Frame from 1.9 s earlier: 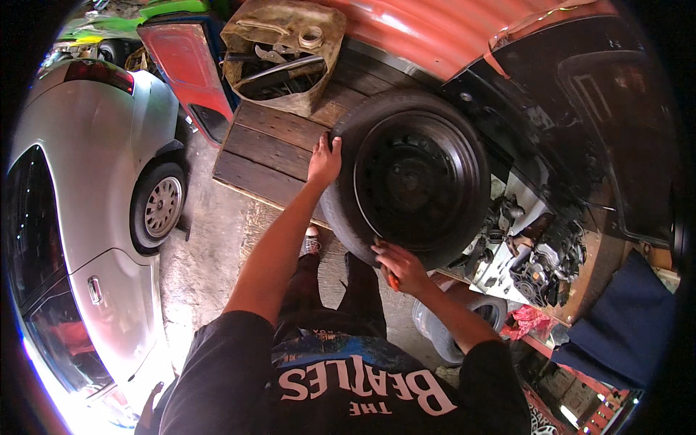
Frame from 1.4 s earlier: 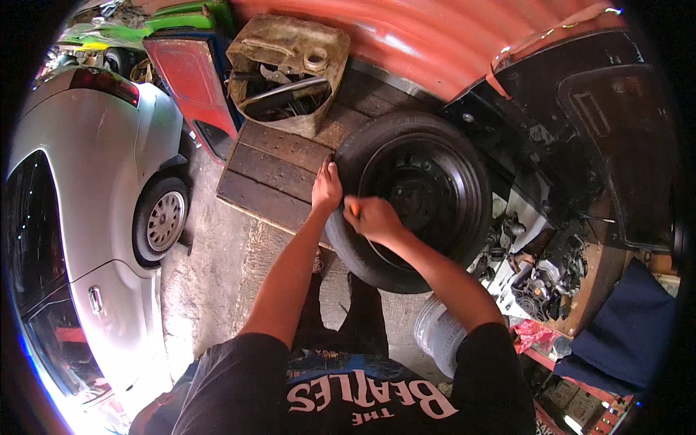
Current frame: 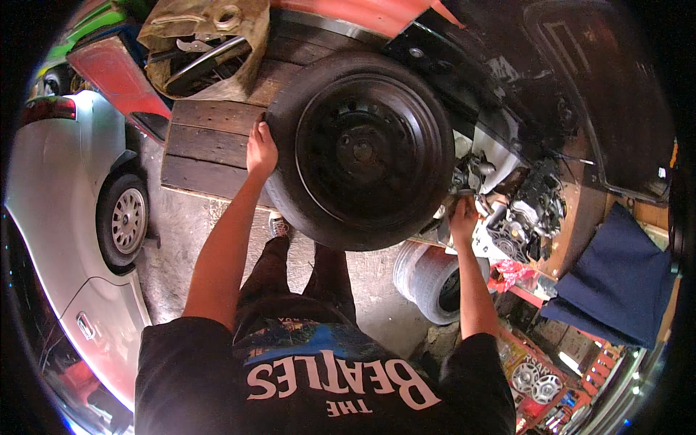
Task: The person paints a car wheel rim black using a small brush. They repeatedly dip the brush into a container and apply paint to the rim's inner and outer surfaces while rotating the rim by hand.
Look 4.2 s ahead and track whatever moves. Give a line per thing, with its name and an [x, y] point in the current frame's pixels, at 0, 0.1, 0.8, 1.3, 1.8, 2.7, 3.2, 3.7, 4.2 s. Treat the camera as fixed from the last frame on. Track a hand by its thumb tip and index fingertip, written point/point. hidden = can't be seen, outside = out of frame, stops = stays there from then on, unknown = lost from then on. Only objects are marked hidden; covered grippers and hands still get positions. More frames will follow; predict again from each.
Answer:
small paintbrush with orange handle: [461, 202] [464, 194] [315, 192] [385, 61] [339, 231] [347, 263] [339, 280] [411, 241] [443, 221]
left hand: [262, 122]/[259, 117] [259, 120]/[259, 113] [256, 129]/[264, 120] [260, 129]/[264, 121] [260, 125]/[263, 123] [245, 119]/[246, 128] [244, 118]/[245, 126] [244, 117]/[242, 127] [254, 126]/[249, 129]
right hand: [460, 197]/[457, 197] [461, 188]/[459, 187] [310, 177]/[311, 184] [378, 49]/[375, 62] [333, 233]/[328, 223] [348, 254]/[343, 251] [345, 273]/[340, 269] [415, 233]/[411, 230] [443, 209]/[436, 208]

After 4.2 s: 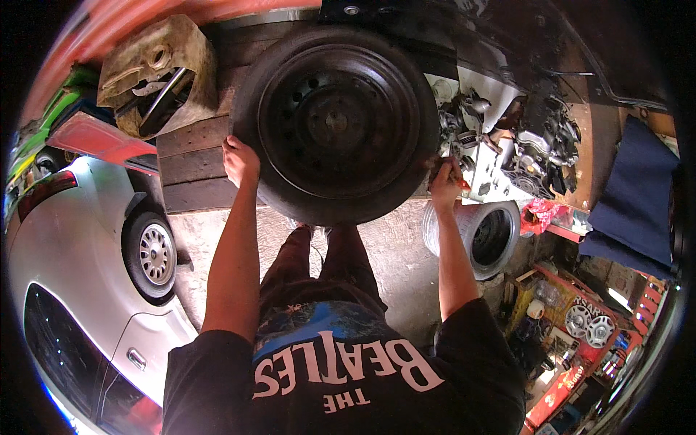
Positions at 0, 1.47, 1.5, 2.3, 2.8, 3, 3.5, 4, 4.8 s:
small paintbrush with orange handle: [447, 174] [430, 73] [430, 74] [434, 83] [433, 127] [431, 138] [422, 154] [290, 122] [341, 62]
left hand: [229, 135]/[229, 138] [220, 146]/[219, 151] [220, 146]/[218, 152] [223, 142]/[222, 147] [223, 144]/[221, 148] [226, 143]/[225, 146] [233, 140]/[232, 147] stops
right hand: [443, 162]/[437, 162] [427, 77]/[427, 76] [423, 72]/[423, 71] [431, 77]/[432, 78] [427, 124]/[426, 120] [425, 136]/[426, 134] [414, 150]/[415, 146] [282, 111]/[281, 120] [341, 52]/[333, 58]

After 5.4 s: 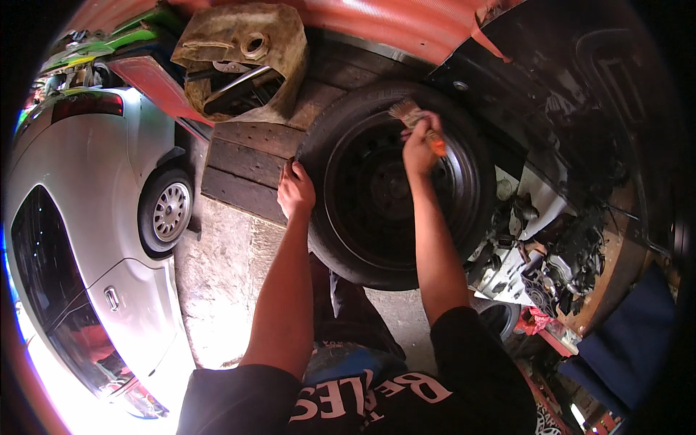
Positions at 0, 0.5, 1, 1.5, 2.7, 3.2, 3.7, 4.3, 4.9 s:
small paintbrush with orange handle: [419, 125] [405, 142] [383, 156] [369, 175] [395, 248] [354, 225] [353, 274] [381, 284] [396, 277]
right hand: [425, 118]/[414, 117] [410, 134]/[401, 131] [385, 148]/[376, 150] [372, 164]/[363, 164] [387, 239]/[386, 247] [345, 214]/[341, 212] [350, 272]/[344, 264] [382, 276]/[376, 273] [399, 273]/[391, 272]

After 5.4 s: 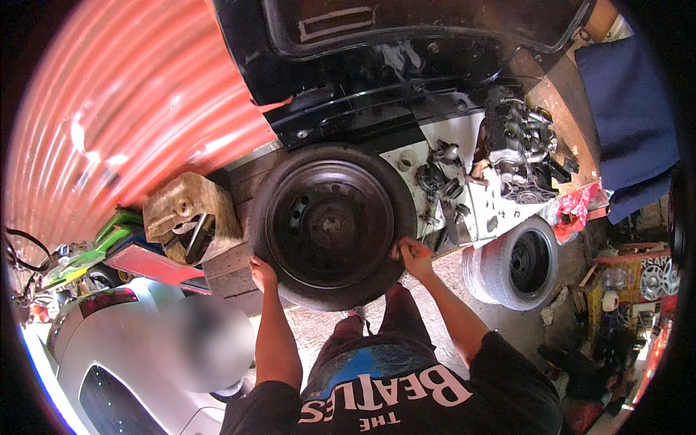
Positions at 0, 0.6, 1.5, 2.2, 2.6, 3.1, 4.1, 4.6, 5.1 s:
small paintbrush with orange handle: [405, 249] [447, 225] [464, 157] [452, 153] [440, 148] [443, 136] [455, 163] [473, 168] [471, 171]
small clear plastic cup: [405, 162] [405, 162] [407, 159] [413, 161] [420, 156] [428, 144] [425, 138] [388, 158] hidden
left hand: [253, 252]/[253, 256] [370, 180]/[357, 165] [412, 168]/[398, 139] [427, 178]/[387, 128] [433, 173]/[393, 121] [441, 164]/[404, 113] [432, 153]/[408, 118] [394, 165]/[386, 149] [397, 169]/[389, 146]
right hand: [401, 244]/[397, 247] [450, 216]/[444, 222] [462, 154]/[463, 150] [444, 155]/[441, 141] [431, 152]/[433, 141] [436, 142]/[435, 131] [466, 162]/[457, 161] [485, 164]/[471, 163] [480, 167]/[465, 166]

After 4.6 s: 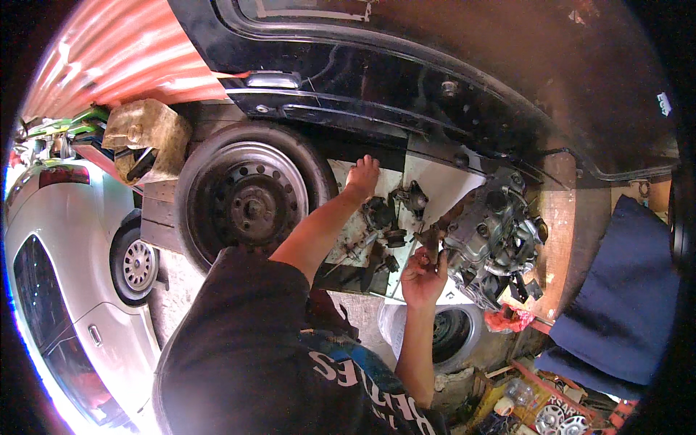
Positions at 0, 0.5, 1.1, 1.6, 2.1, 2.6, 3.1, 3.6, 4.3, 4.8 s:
small paintbrush with orange handle: [431, 248] [423, 251] [353, 166] [333, 179] [271, 130] [342, 192] [280, 135] [351, 210] [355, 246] [358, 202]
left hand: [370, 184]/[372, 163] [369, 190]/[376, 162] [196, 184]/[182, 181] [191, 184]/[195, 188] [186, 183]/[190, 188] stops
right hand: [446, 252]/[431, 242] [437, 253]/[420, 243] [352, 164]/[354, 159] [331, 184]/[329, 177] [271, 139]/[270, 132] [335, 204]/[335, 197] [275, 140]/[270, 130] [342, 216]/[350, 207] [343, 251]/[350, 242] [349, 202]/[351, 193]

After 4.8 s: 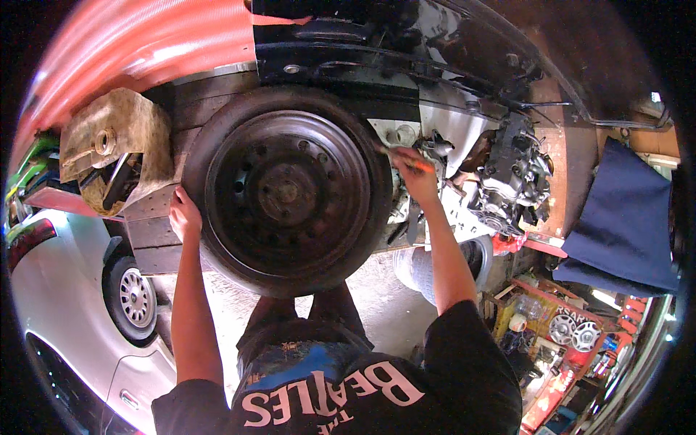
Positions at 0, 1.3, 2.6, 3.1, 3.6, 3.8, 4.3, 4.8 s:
small paintbrush with orange handle: [405, 160] [406, 195] [359, 104] [251, 101] [261, 106] [218, 112] [249, 113] [247, 96]
left hand: [179, 186]/[179, 193] [176, 181]/[175, 188] [184, 191]/[188, 193] [180, 189]/[183, 193] [183, 188]/[188, 192] [181, 189]/[187, 194] [185, 189]/[190, 193] [191, 211]/[193, 210]
right hand: [394, 161]/[394, 151] [399, 191]/[403, 189] [340, 93]/[346, 94] [250, 100]/[254, 94] [265, 106]/[269, 94] [214, 115]/[220, 110] [249, 114]/[252, 99] [247, 101]/[242, 90]

